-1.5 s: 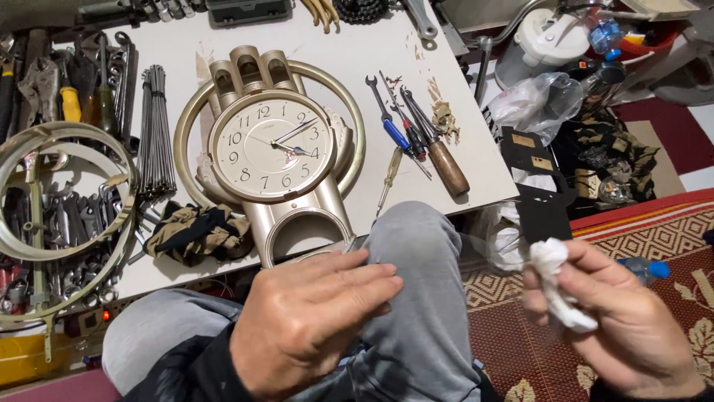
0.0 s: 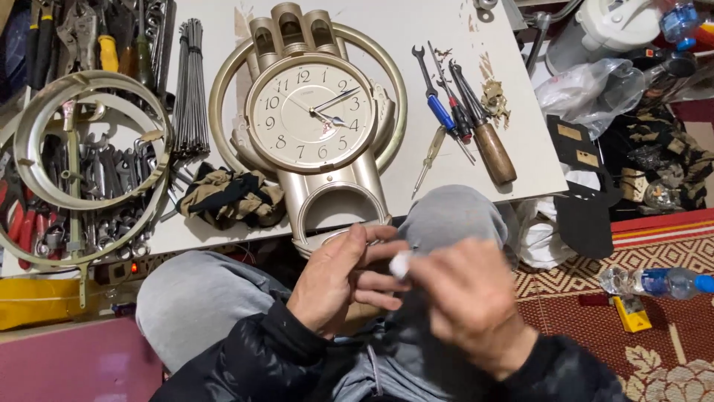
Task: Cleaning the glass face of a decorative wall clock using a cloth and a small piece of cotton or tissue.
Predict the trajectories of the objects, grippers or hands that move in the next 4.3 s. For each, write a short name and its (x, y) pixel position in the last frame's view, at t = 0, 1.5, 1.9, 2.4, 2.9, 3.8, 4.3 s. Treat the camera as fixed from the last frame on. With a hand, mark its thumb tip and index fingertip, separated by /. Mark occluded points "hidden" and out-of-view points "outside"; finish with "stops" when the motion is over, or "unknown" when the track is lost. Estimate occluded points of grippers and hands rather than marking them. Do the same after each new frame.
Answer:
crumpled white tissue: (400, 265) (461, 264) (480, 175) (384, 170) (449, 160) (379, 158) (365, 170)
round clear clock glass: (418, 285) (414, 262) (424, 256) (411, 254) (419, 256) (408, 258) (397, 258)
left hand: (355, 225)/(390, 233) (334, 216)/(377, 207) (335, 215)/(375, 209) (340, 217)/(379, 212) (336, 218)/(375, 211) (340, 222)/(380, 216) (333, 218)/(379, 213)
right hand: (426, 267)/(408, 253) (473, 278)/(464, 262) (491, 185)/(488, 173) (408, 175)/(392, 171) (451, 176)/(444, 166) (391, 167)/(381, 163) (379, 179)/(370, 174)

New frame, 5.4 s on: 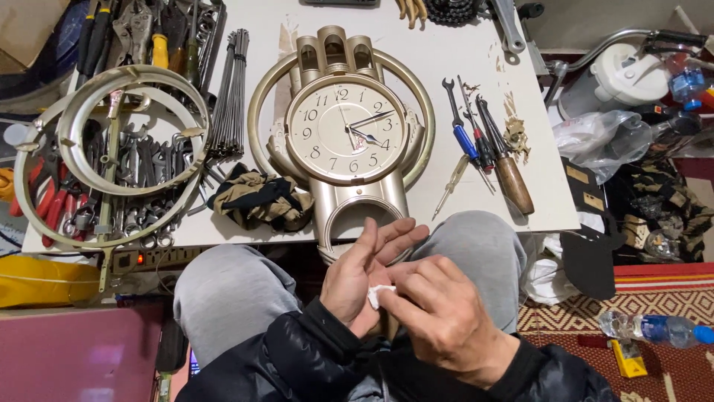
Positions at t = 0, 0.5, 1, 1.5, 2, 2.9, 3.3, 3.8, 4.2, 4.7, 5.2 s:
crumpled white tissue: (378, 295) (438, 229) (451, 213) (461, 203) (422, 244) (494, 201) (401, 225) (480, 268) (499, 257) (417, 322) (477, 299)
left hand: (364, 222)/(408, 225) (368, 224)/(409, 225) (366, 224)/(405, 226) (369, 225)/(406, 229) (365, 224)/(402, 228) (357, 221)/(395, 223) (358, 221)/(397, 223) (353, 221)/(391, 220) (350, 224)/(386, 223) (352, 223)/(388, 222) (362, 227)/(400, 228)
right hand: (389, 304)/(378, 288) (453, 238)/(448, 225) (461, 225)/(455, 212) (465, 213)/(464, 207) (442, 258)/(426, 239) (503, 208)/(502, 197) (419, 225)/(411, 221) (490, 285)/(481, 266) (513, 267)/(506, 255) (434, 337)/(425, 317) (487, 283)/(471, 271)

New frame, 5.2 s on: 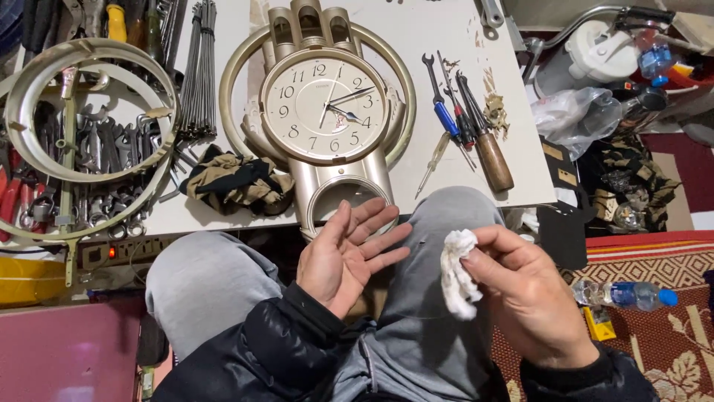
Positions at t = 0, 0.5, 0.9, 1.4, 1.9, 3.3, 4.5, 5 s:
crumpled white tissue: (459, 272) (468, 240) (434, 241) (386, 239) (373, 247) (341, 231) (363, 273) (350, 198)
round clear clock glass: (415, 251) (418, 255) (418, 251) (416, 249) (411, 248) (396, 235) (414, 246) (404, 239)
left hand: (341, 206)/(380, 205) (343, 204)/(385, 205) (343, 203)/(383, 203) (347, 205)/(384, 206) (346, 203)/(386, 205) (324, 194)/(380, 205) (337, 200)/(382, 200) (321, 197)/(380, 207)
right hand: (468, 256)/(453, 245) (475, 260)/(478, 227) (441, 269)/(433, 243) (409, 258)/(389, 236) (398, 261)/(380, 237) (351, 241)/(341, 232) (377, 290)/(358, 271) (356, 210)/(350, 201)

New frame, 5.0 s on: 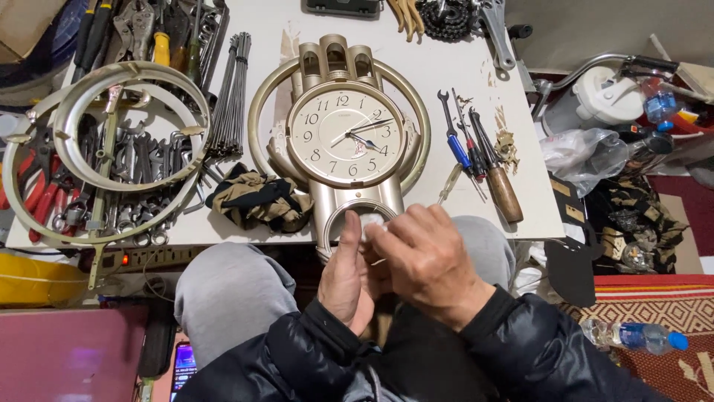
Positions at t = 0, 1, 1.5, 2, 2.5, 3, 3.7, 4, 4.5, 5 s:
crumpled white tissue: (370, 223) (486, 286) (487, 281) (488, 196) (403, 182) (408, 237) (407, 296) (409, 234) (418, 304) (410, 306)
left hand: (343, 221)/(395, 233) (356, 226)/(393, 230) (353, 226)/(388, 230) (353, 226)/(388, 229) (353, 224)/(387, 229) (348, 217)/(386, 228) (348, 218)/(386, 220) (340, 217)/(376, 214) (338, 217)/(376, 217) (332, 221)/(369, 217)
right hand: (376, 235)/(370, 227) (493, 302)/(490, 286) (492, 296)/(493, 288) (499, 209)/(496, 200) (419, 182)/(411, 182) (431, 240)/(422, 240) (437, 308)/(416, 289) (433, 245)/(421, 234) (446, 319)/(425, 300) (435, 327)/(423, 304)

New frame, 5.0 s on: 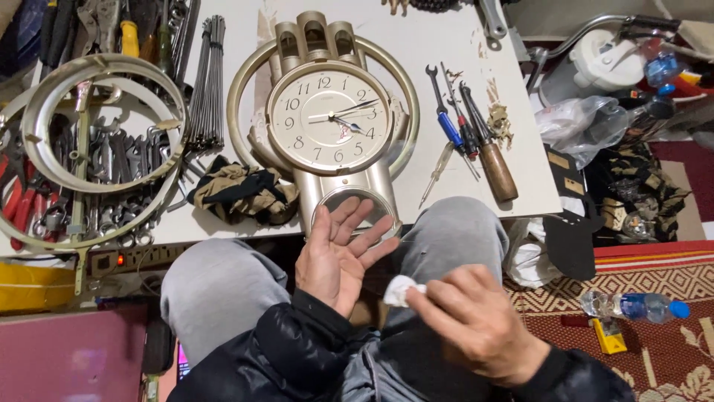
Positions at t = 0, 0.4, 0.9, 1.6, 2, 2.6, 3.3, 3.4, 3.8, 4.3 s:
crumpled white tissue: (399, 290) (460, 217) (378, 232) (356, 207) (363, 158) (491, 174) (440, 159) (434, 158) (398, 200) (385, 204)
round clear clock glass: (396, 250) (395, 244) (393, 246) (397, 246) (400, 245) (429, 255) (429, 254) (426, 253) (420, 254) (416, 252)
left hand: (316, 209)/(355, 202) (320, 210)/(358, 206) (321, 208)/(358, 203) (327, 207)/(366, 204) (324, 208)/(365, 202) (333, 213)/(380, 210) (354, 189)/(408, 195) (353, 191)/(401, 192) (354, 196)/(398, 194) (352, 199)/(399, 197)
right hand: (425, 310)/(411, 288) (473, 233)/(473, 222) (397, 239)/(385, 235) (373, 211)/(366, 209) (379, 168)/(376, 169) (501, 184)/(494, 173) (457, 168)/(448, 160) (453, 170)/(444, 162) (411, 213)/(409, 204) (401, 217)/(395, 207)

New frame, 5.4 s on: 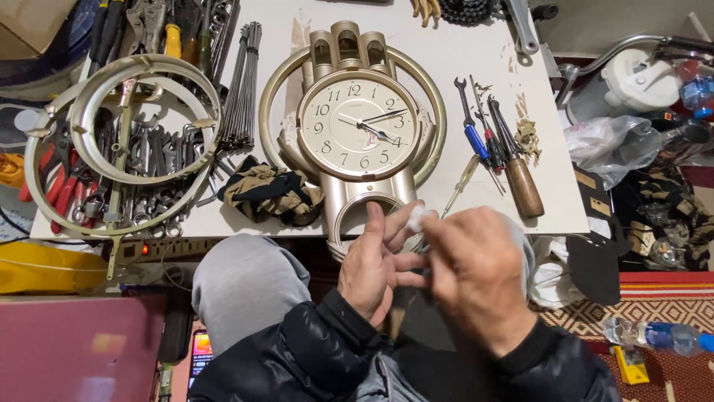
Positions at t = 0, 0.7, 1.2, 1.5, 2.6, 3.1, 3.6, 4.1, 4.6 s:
crumpled white tissue: (418, 219) (413, 200) (422, 188) (406, 197) (490, 209) (437, 200) (403, 296) (429, 266) (491, 220)
round clear clock glass: (438, 265) (439, 269) (436, 268) (432, 265) (432, 265) (432, 268) (420, 260) stops
left hand: (367, 207)/(422, 206) (362, 213)/(426, 214) (358, 213)/(424, 211) (351, 212)/(424, 211) (362, 211)/(400, 201) (365, 216)/(402, 206) (356, 212)/(390, 201) stops
right hand: (435, 238)/(424, 219) (422, 212)/(421, 208) (432, 202)/(429, 197) (417, 209)/(413, 202) (495, 225)/(491, 215) (453, 210)/(445, 199) (421, 304)/(410, 286) (447, 277)/(440, 259) (498, 225)/(497, 216)

